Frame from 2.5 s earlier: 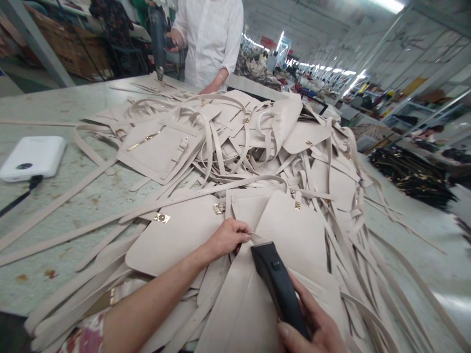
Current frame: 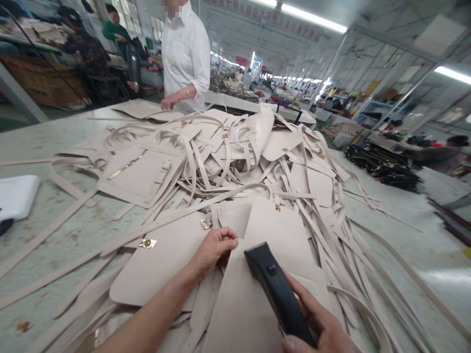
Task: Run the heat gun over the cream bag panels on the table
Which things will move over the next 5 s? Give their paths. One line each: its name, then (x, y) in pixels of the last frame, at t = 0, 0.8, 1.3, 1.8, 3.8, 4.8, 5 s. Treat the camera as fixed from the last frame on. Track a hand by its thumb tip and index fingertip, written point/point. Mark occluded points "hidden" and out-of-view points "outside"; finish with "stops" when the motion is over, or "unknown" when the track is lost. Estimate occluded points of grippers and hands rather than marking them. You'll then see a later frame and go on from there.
black handheld heat gun with hose: hidden (284, 280) (361, 344) (357, 303) hidden (228, 331) (255, 311)
cream bag panel with zipper and straps: (261, 289) (262, 295) (277, 308) (284, 323) (262, 264) stops
left hand: (240, 245)/(237, 244) (240, 247)/(239, 245) (255, 254)/(251, 246) (265, 257)/(261, 245) (264, 319)/(288, 300) (285, 341)/(287, 304) outside

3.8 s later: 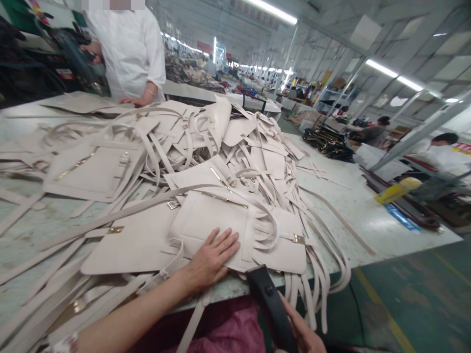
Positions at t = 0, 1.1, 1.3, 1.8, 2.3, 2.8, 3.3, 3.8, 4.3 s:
black handheld heat gun with hose: hidden (185, 266) (205, 250) (281, 224) (277, 235) (281, 217) (283, 225) (278, 215) (270, 230)
cream bag panel with zipper and straps: (221, 227) (222, 231) (220, 228) (221, 235) (214, 246) (218, 250) (217, 254) stops
left hand: (224, 265)/(240, 247) (240, 274)/(242, 251) (235, 292)/(238, 281) (192, 224)/(195, 213) (194, 217)/(197, 214) (194, 228)/(195, 213) (192, 230)/(192, 214) stops

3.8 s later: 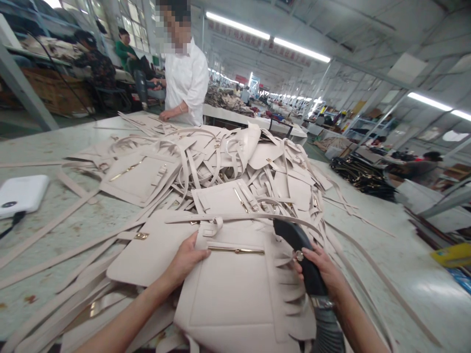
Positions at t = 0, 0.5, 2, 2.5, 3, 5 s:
black handheld heat gun with hose: (304, 255) (294, 272) hidden (313, 345) outside hidden
cream bag panel with zipper and straps: (232, 284) (235, 289) (229, 280) (228, 281) (225, 282) (171, 179)
cream bag panel with zipper and straps: (224, 200) (224, 200) (224, 200) (224, 200) (224, 200) (232, 212)
left hand: (211, 252)/(213, 233) (212, 255)/(214, 232) (218, 234)/(219, 221) (240, 229)/(244, 218) (264, 253)/(264, 234) (206, 246)/(231, 239)
right hand: (302, 250)/(300, 248) (290, 272)/(284, 250) unknown

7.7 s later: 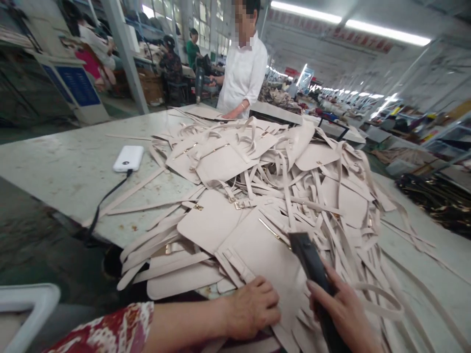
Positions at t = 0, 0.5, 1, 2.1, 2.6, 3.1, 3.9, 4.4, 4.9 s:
black handheld heat gun with hose: (315, 279) (230, 275) (232, 277) (349, 282) (335, 317) (320, 352) (390, 334) (350, 335) (344, 322)
cream bag panel with zipper and straps: (261, 257) (263, 255) (265, 254) (264, 247) (282, 278) (252, 267) (255, 274) stops
right hand: (307, 279)/(313, 257) (230, 299)/(234, 256) (234, 295)/(236, 256) (347, 284)/(355, 261) unknown

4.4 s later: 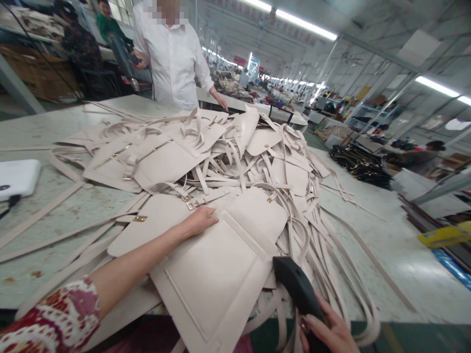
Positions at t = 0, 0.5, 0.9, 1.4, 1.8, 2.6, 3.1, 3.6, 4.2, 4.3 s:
black handheld heat gun with hose: (300, 291) (295, 283) (270, 270) (237, 227) (269, 267) (242, 260) (246, 248) (261, 262) (237, 271) (236, 278)
cream bag panel with zipper and straps: (215, 270) (216, 272) (217, 270) (211, 265) (225, 278) (220, 283) (217, 281) (224, 282) (218, 284) (218, 287)
left hand: (219, 220)/(218, 223) (219, 222)/(216, 225) (216, 224)/(219, 225) (214, 230)/(220, 226) (222, 241)/(230, 230) (219, 244)/(229, 222) (215, 249)/(230, 220) (221, 231)/(227, 222) (224, 234)/(230, 231) (224, 236)/(231, 229)
right hand: (304, 309)/(299, 287) (299, 286)/(296, 275) (268, 274)/(267, 251) (232, 220)/(235, 205) (263, 267)/(268, 243) (236, 260)/(239, 234) (239, 239)/(241, 220) (255, 263)/(262, 237) (234, 283)/(242, 247) (231, 297)/(242, 254)

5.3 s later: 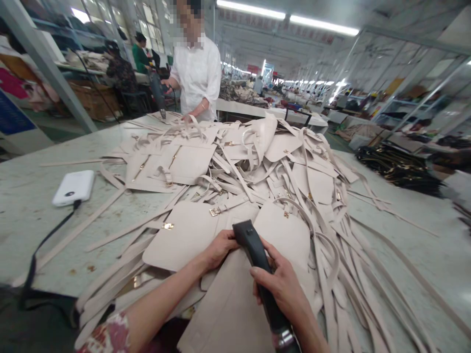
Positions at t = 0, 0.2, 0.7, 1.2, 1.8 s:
black handheld heat gun with hose: (260, 270) (269, 262) (265, 303) (215, 349) (230, 310)
cream bag panel with zipper and straps: (239, 294) (236, 297) (243, 279) (244, 285) (240, 275)
left hand: (245, 246)/(252, 242) (251, 233)/(256, 232) (226, 235)/(233, 223) (186, 284)/(188, 282) (194, 248)/(193, 248)
right hand: (253, 265)/(257, 236) (264, 262)/(273, 234) (262, 336)/(271, 289) outside/(218, 323) (223, 330)/(233, 272)

